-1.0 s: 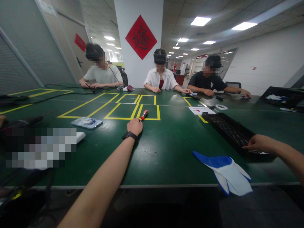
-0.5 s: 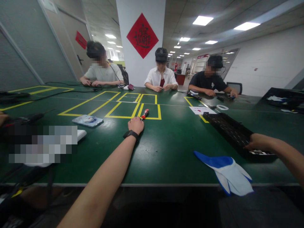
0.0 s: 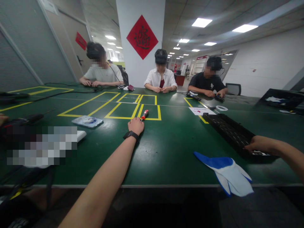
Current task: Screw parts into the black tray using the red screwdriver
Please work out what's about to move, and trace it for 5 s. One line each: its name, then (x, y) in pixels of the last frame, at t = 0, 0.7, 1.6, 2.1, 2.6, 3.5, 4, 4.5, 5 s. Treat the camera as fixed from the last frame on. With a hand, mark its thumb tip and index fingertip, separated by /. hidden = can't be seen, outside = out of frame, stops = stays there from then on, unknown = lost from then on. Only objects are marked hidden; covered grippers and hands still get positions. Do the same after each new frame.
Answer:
black tray: (236, 135) (236, 135) (236, 135) (236, 135) (236, 135) (236, 135) (236, 135) (233, 137) (185, 126)
small circuit board: (255, 152) (251, 151) (253, 152) (253, 152) (253, 152) (253, 152) (251, 145) (233, 137) (233, 137)
right hand: (245, 146)/(251, 150) (250, 150)/(250, 150) (252, 148)/(252, 148) (245, 140)/(246, 138) (258, 149)/(260, 151) (252, 146)/(250, 146) (256, 145)/(254, 146) (245, 133)/(248, 136) (196, 122)/(198, 126)

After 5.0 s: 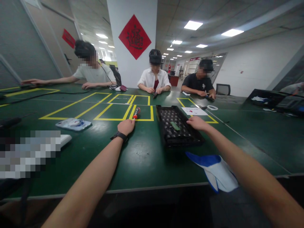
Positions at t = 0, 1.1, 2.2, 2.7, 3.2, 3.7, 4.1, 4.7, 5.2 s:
black tray: (177, 126) (153, 130) (153, 130) (153, 130) (155, 127) stops
red screwdriver: (136, 115) (173, 116) hidden hidden (171, 124) stops
small circuit board: (175, 126) (152, 129) (156, 125) (153, 125) (151, 137) (150, 139) stops
left hand: (136, 120)/(133, 125) (152, 124)/(154, 125) (155, 126)/(156, 126) (150, 122)/(150, 122) (141, 120)/(141, 115) stops
right hand: (187, 121)/(189, 126) (174, 112)/(170, 114) (158, 128)/(157, 126) (158, 128)/(158, 128) (155, 138)/(152, 136) (155, 138)/(154, 138) (154, 137)/(155, 138) (153, 139)/(152, 137) (153, 138)/(152, 136)

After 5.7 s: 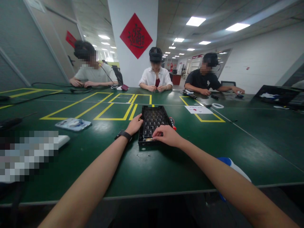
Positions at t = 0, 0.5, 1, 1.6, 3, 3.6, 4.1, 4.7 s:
right hand: (153, 139)/(154, 138) (154, 139)/(154, 138) (154, 139)/(154, 137) (155, 132)/(155, 137) (154, 138)/(154, 135) stops

